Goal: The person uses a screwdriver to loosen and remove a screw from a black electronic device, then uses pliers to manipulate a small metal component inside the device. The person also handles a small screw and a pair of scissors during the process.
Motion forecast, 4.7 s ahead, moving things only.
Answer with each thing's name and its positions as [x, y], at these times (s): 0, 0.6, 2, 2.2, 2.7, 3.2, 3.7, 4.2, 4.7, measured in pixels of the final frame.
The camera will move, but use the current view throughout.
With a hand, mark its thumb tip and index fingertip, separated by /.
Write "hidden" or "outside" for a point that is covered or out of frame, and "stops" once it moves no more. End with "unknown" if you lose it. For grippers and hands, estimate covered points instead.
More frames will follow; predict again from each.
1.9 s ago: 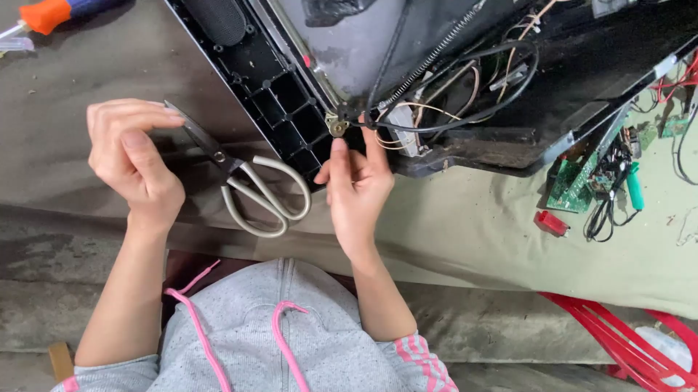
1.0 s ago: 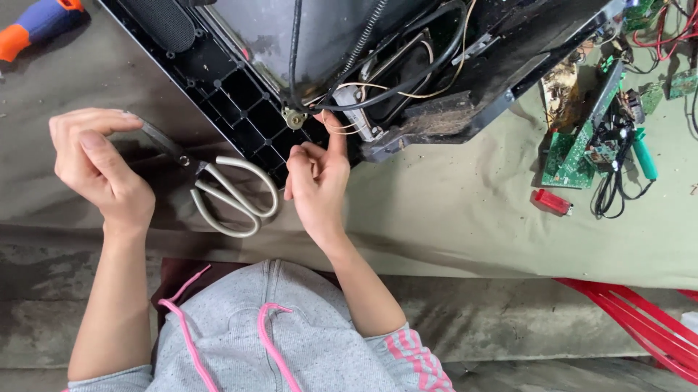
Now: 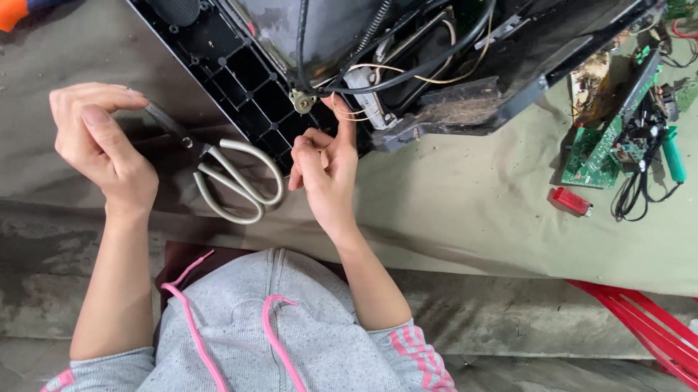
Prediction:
left hand: [86, 108]/[141, 106] [71, 108]/[132, 105] [249, 95]/[241, 86] [288, 85]/[280, 89] [282, 77]/[273, 93] [291, 83]/[277, 91] [234, 101]/[231, 92] [79, 66]/[71, 41] outside
right hand: [304, 144]/[318, 100] [303, 140]/[317, 100] [318, 101]/[327, 101] [321, 96]/[325, 99] [323, 97]/[323, 100] [324, 99]/[330, 97] [307, 152]/[309, 132] [462, 187]/[474, 169] [355, 195]/[350, 180]

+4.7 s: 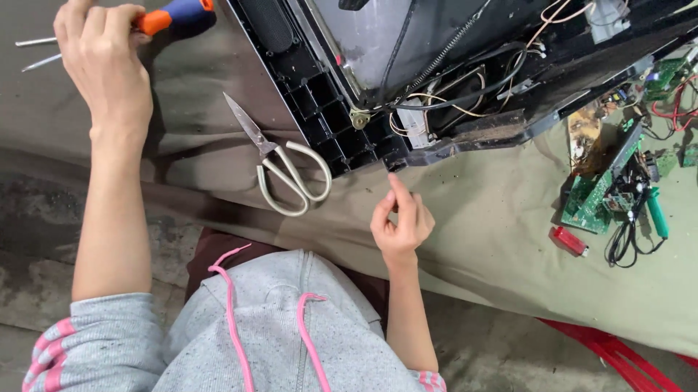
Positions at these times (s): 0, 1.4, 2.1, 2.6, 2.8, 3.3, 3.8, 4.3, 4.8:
orange and blue screwdriver: [155, 22] [408, 163] [392, 131] [417, 110] [416, 112] [411, 107] [414, 116] [419, 108] [399, 112]
left hand: [131, 23]/[137, 11] [309, 140]/[314, 127] [385, 146]/[420, 104] [390, 118]/[425, 108] [389, 118]/[424, 101] [395, 108]/[415, 90] [414, 120]/[419, 109] [372, 112]/[408, 118] [412, 121]/[413, 106]
right hand: [397, 191]/[395, 178] [441, 181]/[468, 179] [407, 136]/[439, 97] [402, 108]/[447, 51] [413, 84]/[454, 72] [411, 84]/[448, 105] [412, 87]/[438, 98] [404, 78]/[442, 105] [390, 85]/[430, 92]

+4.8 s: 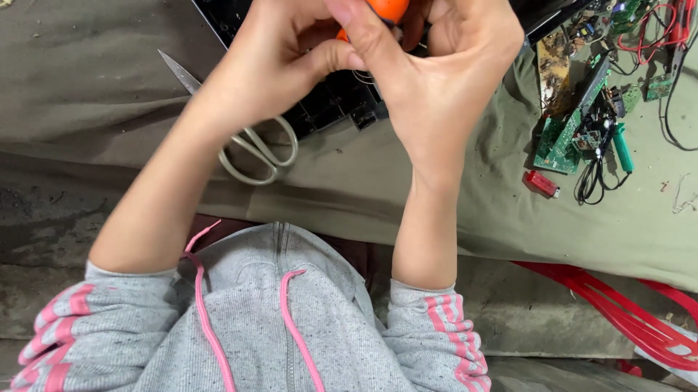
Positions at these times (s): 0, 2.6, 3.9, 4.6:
orange and blue screwdriver: [353, 29] [352, 37] [360, 42] [357, 42]
left hand: [375, 54]/[374, 36] [380, 53]/[365, 8] [374, 68]/[365, 47] [373, 68]/[362, 60]
right hand: outside/[389, 5] [352, 10]/[366, 17] [386, 15]/[394, 29] [387, 34]/outside

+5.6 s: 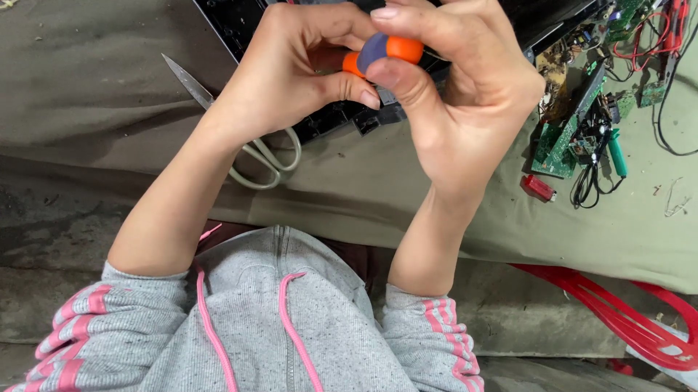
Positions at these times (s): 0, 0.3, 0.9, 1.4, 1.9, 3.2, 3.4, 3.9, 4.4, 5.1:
orange and blue screwdriver: [359, 62] [357, 59] [353, 55] [362, 56] [360, 55] [331, 58] [321, 56] [309, 59] [316, 55] [288, 46]
left hand: [388, 104]/[388, 56] [375, 91]/[380, 66] [373, 72]/[382, 45] [388, 78]/[378, 43] [383, 77]/[389, 36] [372, 85]/[339, 50] [363, 84]/[343, 43] [346, 77]/[352, 62] [357, 81]/[358, 51] [324, 62]/[312, 47]
right hand: [373, 48]/[391, 14] [378, 47]/[376, 16] [371, 68]/outside [366, 44]/[422, 3] [395, 43]/[399, 7] [351, 52]/[370, 2] [341, 53]/[342, 3] [332, 65]/outside [322, 20]/outside [265, 33]/outside

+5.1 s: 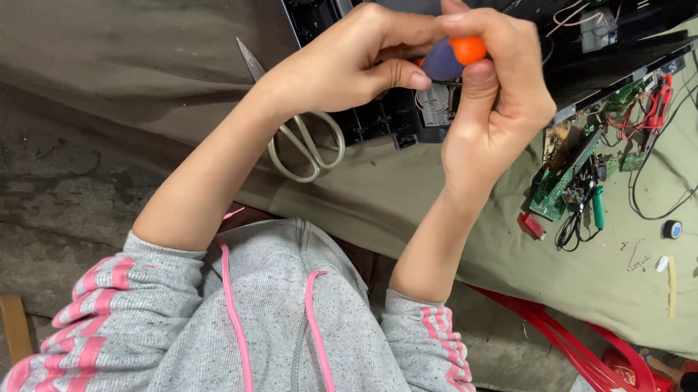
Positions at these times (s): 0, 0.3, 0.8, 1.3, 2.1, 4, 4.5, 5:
orange and blue screwdriver: [430, 63] [435, 61] [458, 74] [453, 74] [465, 74] [475, 80] [469, 85] [470, 87]
left hand: [432, 80]/[427, 66] [436, 73]/[474, 38] [473, 95]/[472, 72] [480, 108]/[468, 56] [458, 91]/[491, 72] [467, 90]/[464, 84] [463, 99]/[457, 73] [467, 113]/[459, 77]
right hand: [483, 57]/[447, 26] [498, 56]/[460, 12] [498, 53]/[527, 37] [530, 74]/[502, 32] [514, 56]/[540, 53] [531, 66]/[541, 74] [527, 83]/[538, 81] [528, 78]/[519, 80]

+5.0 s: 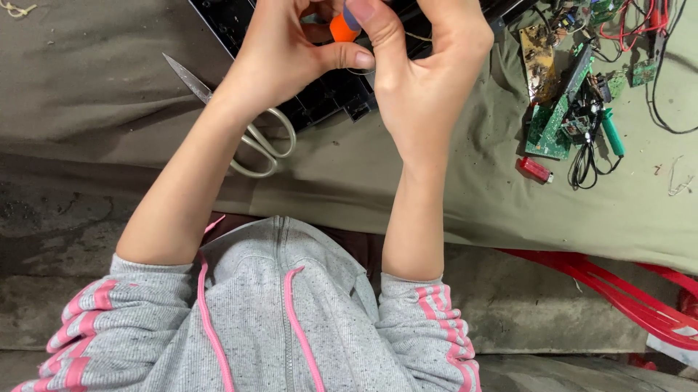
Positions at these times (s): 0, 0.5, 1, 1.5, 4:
left hand: [375, 60]/[348, 23] [355, 38]/[350, 19] [357, 45]/[351, 22] [373, 54]/[346, 21] [364, 52]/[351, 22]
right hand: outside outside/[363, 10] outside/[368, 16] outside/[365, 7] outside

